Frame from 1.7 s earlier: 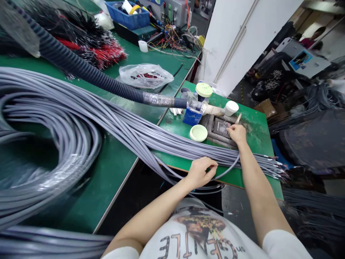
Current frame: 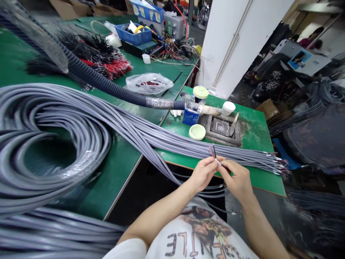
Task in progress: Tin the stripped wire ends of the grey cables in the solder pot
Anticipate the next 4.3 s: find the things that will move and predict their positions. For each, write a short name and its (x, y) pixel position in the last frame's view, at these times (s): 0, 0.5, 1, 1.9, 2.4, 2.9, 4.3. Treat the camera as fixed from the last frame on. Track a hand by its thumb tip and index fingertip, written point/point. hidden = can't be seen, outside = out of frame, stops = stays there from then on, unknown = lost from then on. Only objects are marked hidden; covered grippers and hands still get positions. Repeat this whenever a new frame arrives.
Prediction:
grey cable with stripped wire ends: (223, 189) (229, 186) (225, 190) (242, 161) (227, 156) (223, 154) (238, 149)
left hand: (218, 162)/(223, 158) (224, 169)/(228, 167) (218, 164)/(221, 165) (233, 234)/(249, 229) (224, 182)/(229, 182) stops
right hand: (220, 166)/(217, 165) (218, 162)/(217, 157) (219, 163)/(216, 161) (228, 121)/(223, 121) (208, 115)/(206, 117) (203, 116)/(202, 118) (238, 121)/(235, 122)

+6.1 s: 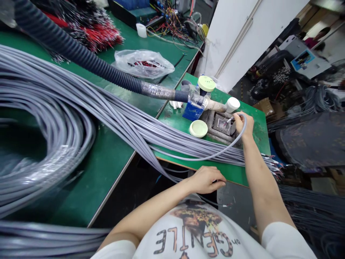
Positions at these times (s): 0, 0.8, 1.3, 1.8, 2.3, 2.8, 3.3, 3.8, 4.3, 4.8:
grey cable with stripped wire ends: (232, 145) (240, 220) (242, 223) (244, 229) (242, 230) (241, 230) (242, 209) (241, 165) (235, 159) (243, 181)
left hand: (225, 185)/(227, 184) (227, 177)/(229, 181) (228, 179)/(230, 185) (222, 169)/(220, 165) (221, 168)/(220, 160) (222, 171)/(222, 162) (218, 161)/(219, 161) (225, 182)/(233, 179) (224, 182)/(232, 181) (219, 164)/(222, 163)
right hand: (236, 114)/(233, 117) (232, 195)/(224, 193) (230, 197)/(227, 194) (231, 192)/(232, 187) (229, 192)/(228, 188) (227, 192)/(225, 188) (225, 170)/(224, 165) (226, 125)/(224, 123) (219, 119)/(217, 119) (231, 137)/(228, 134)

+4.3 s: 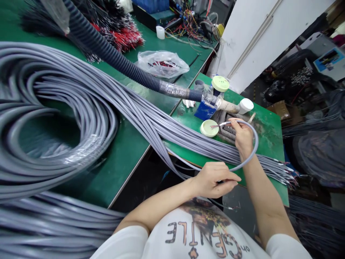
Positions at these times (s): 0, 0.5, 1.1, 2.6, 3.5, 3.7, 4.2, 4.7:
grey cable with stripped wire ends: (246, 162) (256, 185) (238, 189) (244, 206) (251, 188) (247, 180) (238, 170) (239, 168)
left hand: (235, 184)/(243, 183) (231, 165)/(233, 164) (239, 179)/(236, 179) (232, 169)/(226, 168) (231, 165)/(230, 167) (227, 163)/(227, 165) stops
right hand: (232, 120)/(229, 119) (245, 139)/(241, 135) (239, 184)/(234, 187) (234, 172)/(233, 175) (243, 152)/(243, 155) (246, 137)/(246, 140) (240, 127)/(241, 129) (238, 125)/(240, 126)

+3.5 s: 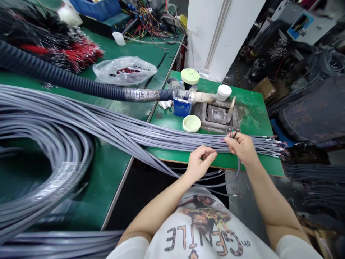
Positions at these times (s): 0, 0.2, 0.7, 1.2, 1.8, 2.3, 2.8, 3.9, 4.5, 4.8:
grey cable with stripped wire ends: (238, 170) (237, 163) (231, 156) (231, 154) (232, 152) (236, 162) (231, 178) (223, 175) (225, 176) (222, 174)
right hand: (224, 138)/(226, 141) (227, 122)/(229, 125) (223, 114)/(225, 116) (221, 113)/(224, 113) (220, 113)/(222, 112) (228, 128)/(227, 128) (221, 156)/(219, 143) (219, 153)/(221, 153) (219, 152)/(221, 154) (215, 159)/(217, 153)

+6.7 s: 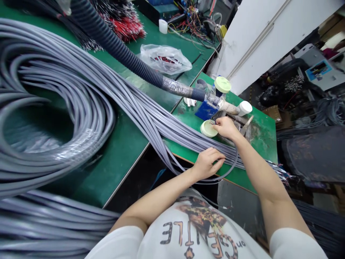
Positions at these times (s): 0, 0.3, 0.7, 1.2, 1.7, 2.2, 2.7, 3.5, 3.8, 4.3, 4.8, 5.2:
grey cable with stripped wire ends: (232, 168) (237, 166) (241, 167) (241, 167) (246, 171) (238, 187) (241, 191) stops
left hand: (225, 161)/(228, 160) (224, 160)/(227, 160) (224, 159)/(228, 159) (224, 160)/(227, 159) (224, 160)/(228, 159) (228, 162)/(228, 158) (232, 160)/(230, 161) (234, 160)/(231, 162) (233, 160)/(231, 162) (231, 163)/(229, 161) (232, 166)/(231, 167) (231, 160)/(227, 159)
right hand: (213, 126)/(217, 129) (224, 124)/(231, 128) (237, 127)/(243, 133) (235, 129)/(240, 133) (245, 133)/(248, 137) (229, 160)/(229, 149) (231, 164)/(231, 152) (229, 166)/(228, 152) (230, 167)/(229, 153) (232, 165)/(231, 152) (233, 166)/(231, 152) (233, 168)/(231, 154)

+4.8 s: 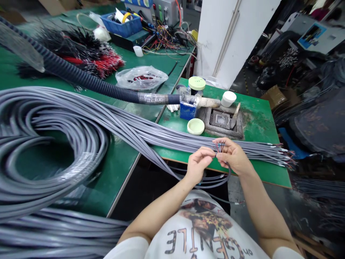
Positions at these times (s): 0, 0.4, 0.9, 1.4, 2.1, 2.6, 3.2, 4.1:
grey cable with stripped wire ends: (228, 178) (227, 178) (226, 178) (227, 178) (225, 182) (223, 180) (223, 177) (224, 157)
left hand: (211, 155)/(213, 156) (212, 150)/(212, 150) (215, 150)/(213, 149) (214, 149)/(213, 151) (212, 155)/(210, 156) (213, 152)/(212, 153) (214, 148)/(213, 148) (211, 152)/(215, 151)
right hand: (215, 155)/(213, 143) (214, 157)/(213, 144) (212, 157)/(211, 143) (212, 157)/(211, 142) (210, 165)/(211, 151) (214, 156)/(213, 151) (218, 148)/(217, 150) (199, 122)/(208, 124)

